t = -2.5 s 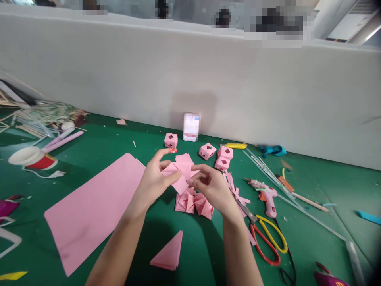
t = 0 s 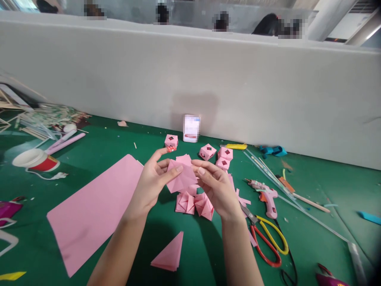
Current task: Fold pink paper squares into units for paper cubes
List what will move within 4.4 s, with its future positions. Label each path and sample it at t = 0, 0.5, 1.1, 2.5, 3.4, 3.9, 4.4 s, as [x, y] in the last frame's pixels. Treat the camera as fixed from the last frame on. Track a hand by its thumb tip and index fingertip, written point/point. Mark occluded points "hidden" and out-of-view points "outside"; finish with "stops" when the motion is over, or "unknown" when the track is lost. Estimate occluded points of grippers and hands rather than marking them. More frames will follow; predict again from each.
left hand: [184, 165]/[174, 150] [181, 161]/[169, 148] [180, 160]/[168, 148] [185, 170]/[177, 150] [185, 170]/[172, 148] [188, 174]/[178, 151] [190, 176]/[181, 152]
right hand: [197, 168]/[192, 162] [190, 174]/[185, 170] [188, 174]/[187, 170] [195, 173]/[193, 175] [191, 174]/[192, 179] [192, 173]/[193, 179] [196, 170]/[195, 174]

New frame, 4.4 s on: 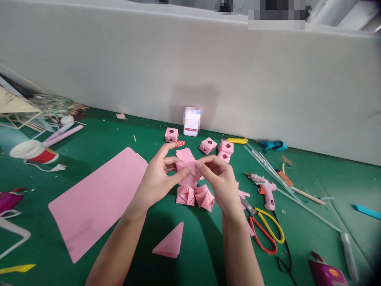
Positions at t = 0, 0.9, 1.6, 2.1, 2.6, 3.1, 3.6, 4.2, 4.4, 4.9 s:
right hand: [198, 162]/[197, 166] [198, 162]/[197, 166] [204, 158]/[198, 164] [201, 162]/[200, 166] [204, 156]/[199, 164] [204, 157]/[199, 163] [203, 157]/[199, 165] [203, 164]/[201, 166] stops

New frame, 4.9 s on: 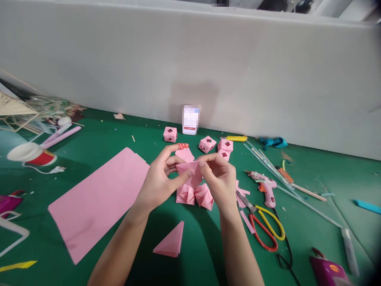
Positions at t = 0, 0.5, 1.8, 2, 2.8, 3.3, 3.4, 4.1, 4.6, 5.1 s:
folded pink paper unit: [190, 172] [189, 171] [187, 168] [185, 161] [191, 170] [191, 170] [190, 170] [187, 165] [188, 167] [187, 168]
left hand: [193, 170]/[186, 148] [192, 168]/[184, 146] [187, 166]/[179, 146] [183, 159]/[172, 140] [193, 171]/[182, 142] [192, 173]/[182, 143] [192, 171]/[182, 143] [189, 166]/[179, 143] [190, 167]/[183, 147] [190, 169]/[183, 148]
right hand: [200, 161]/[198, 164] [200, 158]/[197, 164] [199, 157]/[196, 167] [205, 157]/[190, 162] [188, 175]/[194, 171] [188, 181]/[199, 174] [186, 183]/[198, 175] [189, 169]/[195, 172] [192, 165]/[198, 173] [196, 163]/[200, 172]

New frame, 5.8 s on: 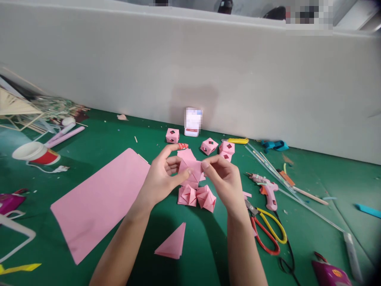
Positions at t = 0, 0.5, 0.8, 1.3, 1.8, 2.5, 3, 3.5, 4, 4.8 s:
folded pink paper unit: [190, 170] [190, 167] [190, 166] [188, 166] [184, 162] [185, 156] [185, 157] [186, 158] [187, 158] [189, 161]
left hand: [194, 169]/[185, 148] [192, 167]/[183, 147] [192, 165]/[183, 146] [189, 163]/[179, 145] [185, 162]/[174, 143] [185, 157]/[170, 141] [186, 156]/[171, 145] [187, 157]/[175, 144] [188, 156]/[176, 144] [194, 161]/[185, 147]
right hand: [203, 162]/[202, 168] [196, 165]/[199, 175] [195, 164]/[198, 174] [195, 167]/[196, 178] [194, 172]/[195, 178] [201, 169]/[198, 169] [198, 168]/[197, 174] [202, 166]/[199, 175] [205, 166]/[197, 175] [199, 164]/[197, 174]

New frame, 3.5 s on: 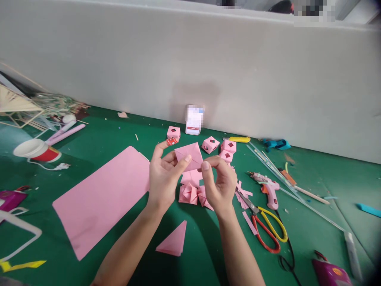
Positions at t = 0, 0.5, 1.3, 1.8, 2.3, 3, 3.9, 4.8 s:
folded pink paper unit: [189, 156] [190, 156] [191, 159] [184, 161] [181, 162] [190, 165] [194, 159] [194, 160]
left hand: [190, 156]/[177, 142] [191, 155]/[178, 142] [197, 159]/[187, 145] [195, 158]/[182, 142] [192, 156]/[177, 141] [195, 159]/[181, 144] [189, 154]/[178, 143] [187, 151]/[176, 143]
right hand: [205, 164]/[201, 173] [207, 165]/[200, 174] [201, 162]/[199, 172] [196, 165]/[196, 175] [193, 169]/[193, 176] [201, 163]/[199, 168] [207, 159]/[206, 167] [206, 157]/[208, 172]

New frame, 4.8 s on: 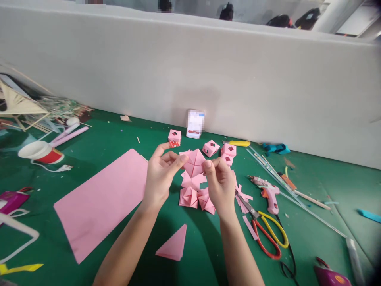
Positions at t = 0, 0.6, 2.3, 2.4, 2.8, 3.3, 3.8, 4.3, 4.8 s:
folded pink paper unit: [194, 163] [195, 162] [196, 174] stops
stack of pink paper triangles: [174, 245] [174, 245] [182, 251] [181, 255] [180, 263] [196, 249] [195, 240] [193, 239] [191, 239]
left hand: [188, 155]/[177, 146] [188, 157]/[175, 144] [176, 248]/[179, 215] [175, 256]/[178, 221] [166, 250]/[176, 234] [187, 230]/[183, 212] [185, 225]/[181, 209] [185, 225]/[182, 207] [183, 224]/[176, 201]

